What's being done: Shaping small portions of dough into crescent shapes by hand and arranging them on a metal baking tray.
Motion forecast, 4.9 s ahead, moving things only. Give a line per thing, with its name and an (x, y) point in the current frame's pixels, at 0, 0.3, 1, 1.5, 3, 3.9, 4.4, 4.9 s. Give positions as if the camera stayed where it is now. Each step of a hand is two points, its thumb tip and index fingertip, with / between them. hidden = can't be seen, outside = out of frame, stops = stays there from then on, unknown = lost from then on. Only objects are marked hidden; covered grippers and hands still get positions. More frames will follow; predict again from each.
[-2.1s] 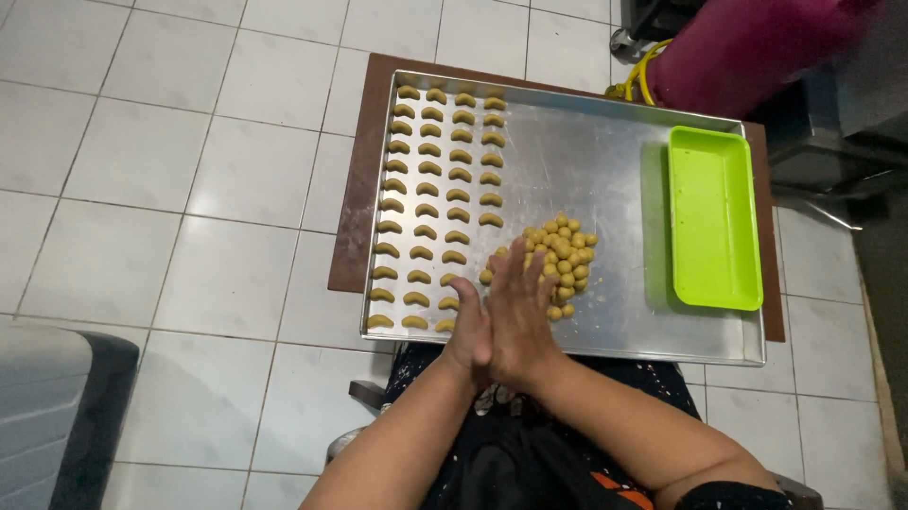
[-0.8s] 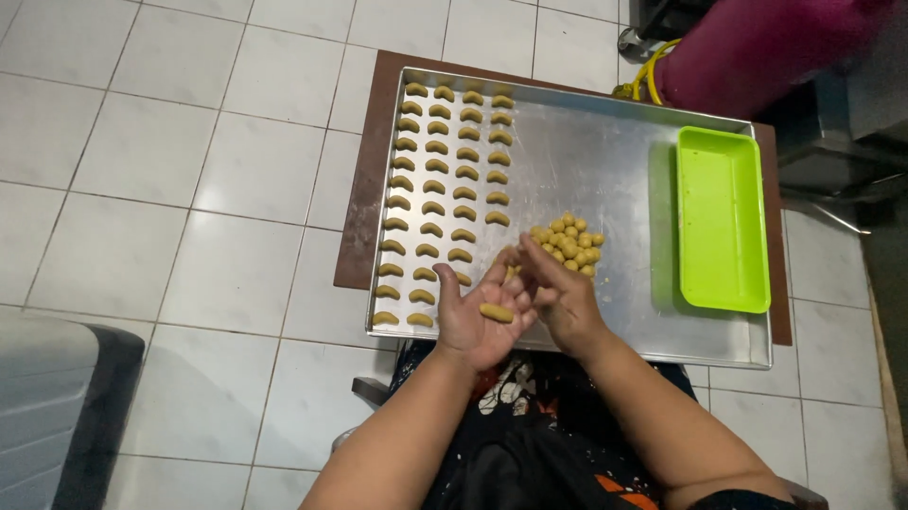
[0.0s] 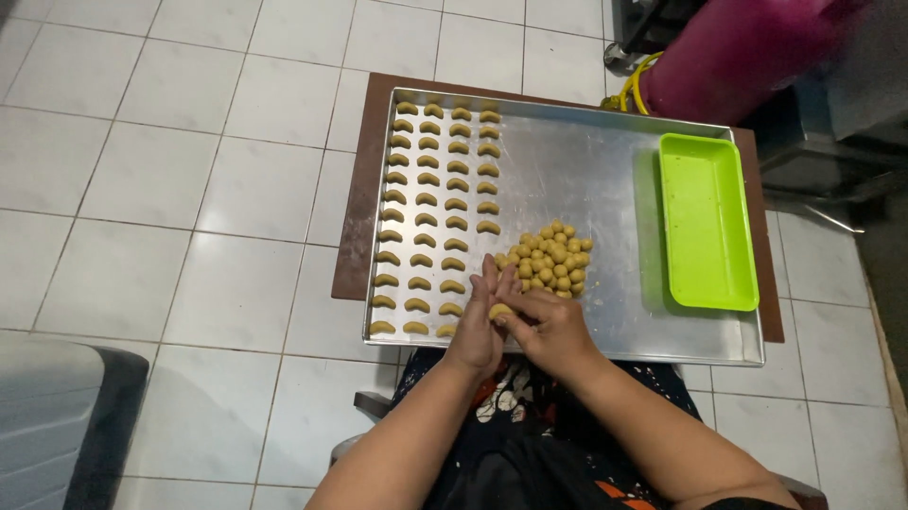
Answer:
small yellow dough piece: (501, 310) (503, 310) (542, 140) (517, 104) (521, 117) stops
left hand: (469, 275)/(486, 258) (465, 275)/(479, 259) (507, 185)/(509, 180) (509, 179)/(517, 179) (474, 255)/(528, 257) (447, 264)/(532, 254) (440, 259)/(523, 247) (463, 257)/(560, 271)
right hand: (497, 315)/(498, 297) (500, 318)/(497, 300) (535, 163)/(540, 152) (518, 130)/(519, 121) (518, 305)/(512, 290) (482, 357)/(506, 263) (507, 290)/(546, 223) (482, 317)/(518, 227)

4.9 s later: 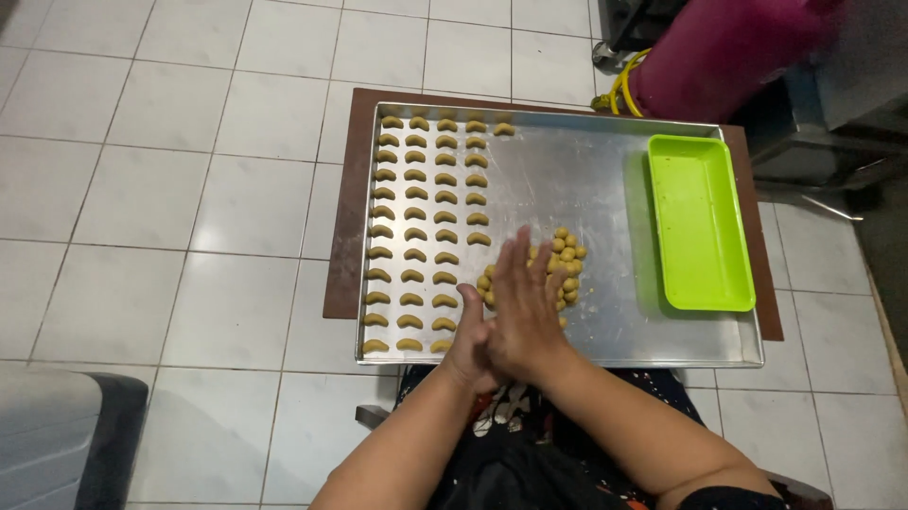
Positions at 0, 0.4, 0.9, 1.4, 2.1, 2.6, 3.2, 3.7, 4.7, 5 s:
left hand: (450, 274)/(549, 283) (451, 277)/(551, 295) (452, 376)/(493, 262) (445, 280)/(509, 271) (453, 278)/(551, 288) (445, 276)/(530, 265) (426, 268)/(530, 258) (439, 280)/(530, 275) (450, 280)/(501, 242) (445, 283)/(518, 267)
right hand: (470, 336)/(504, 242) (472, 334)/(515, 245) (471, 359)/(510, 262) (448, 394)/(473, 286) (483, 324)/(521, 239) (449, 350)/(476, 262) (486, 349)/(493, 266) (491, 318)/(529, 239) (474, 355)/(506, 258) (494, 312)/(528, 233)

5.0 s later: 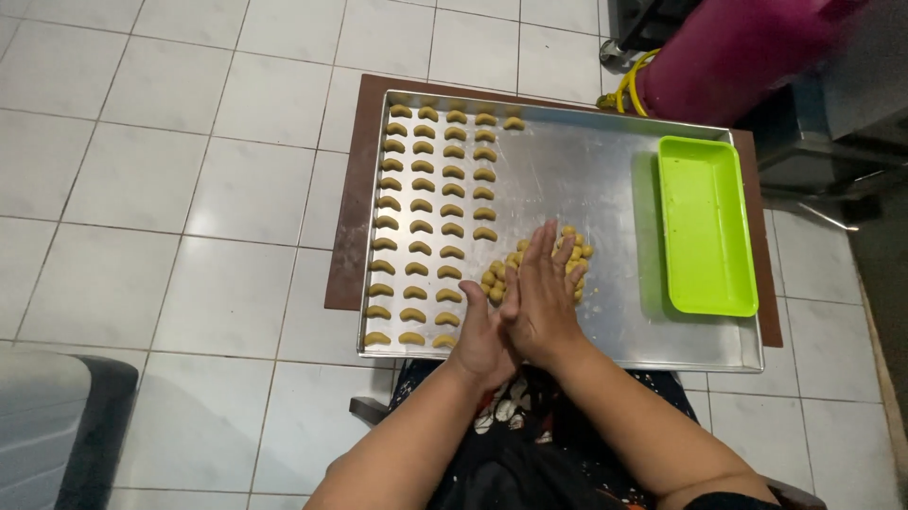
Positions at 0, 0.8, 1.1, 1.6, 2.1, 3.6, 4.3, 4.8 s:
small yellow dough piece: hidden hidden hidden hidden (492, 319) (527, 154) (515, 142) (517, 141)
left hand: (455, 280)/(525, 267) (440, 273)/(517, 250) (439, 269)/(521, 240) (433, 268)/(527, 250) (429, 278)/(495, 260) (498, 211)/(509, 206) (486, 211)/(498, 206) (491, 209)/(498, 198)
right hand: (503, 311)/(538, 232) (505, 309)/(529, 229) (476, 374)/(491, 272) (475, 309)/(506, 243) (491, 338)/(492, 308) (523, 163)/(527, 153) (518, 155)/(526, 141) (550, 200)/(559, 200)

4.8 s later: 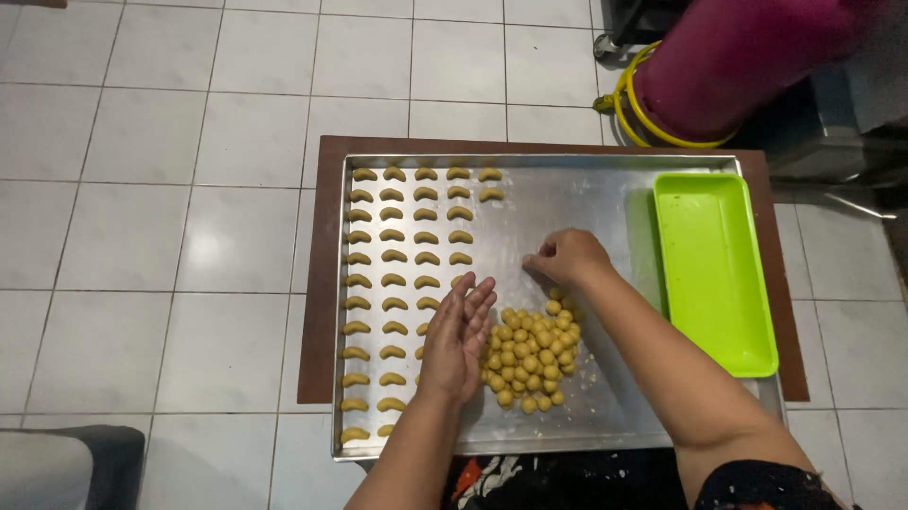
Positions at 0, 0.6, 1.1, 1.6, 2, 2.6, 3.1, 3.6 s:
small yellow dough piece: hidden (502, 397) hidden hidden hidden hidden hidden (487, 447)
left hand: (457, 296)/(468, 274) (421, 356)/(488, 341) (411, 379)/(508, 354) (423, 395)/(509, 358) (425, 389)/(518, 357) (410, 383)/(514, 361) (417, 382)/(518, 363) (392, 385)/(513, 361)
right hand: (530, 262)/(541, 258) (492, 408)/(500, 384) outside/(410, 433) (488, 402)/(525, 317) (478, 400)/(523, 318) outside/(454, 388) (446, 494)/(472, 381) (478, 434)/(497, 324)

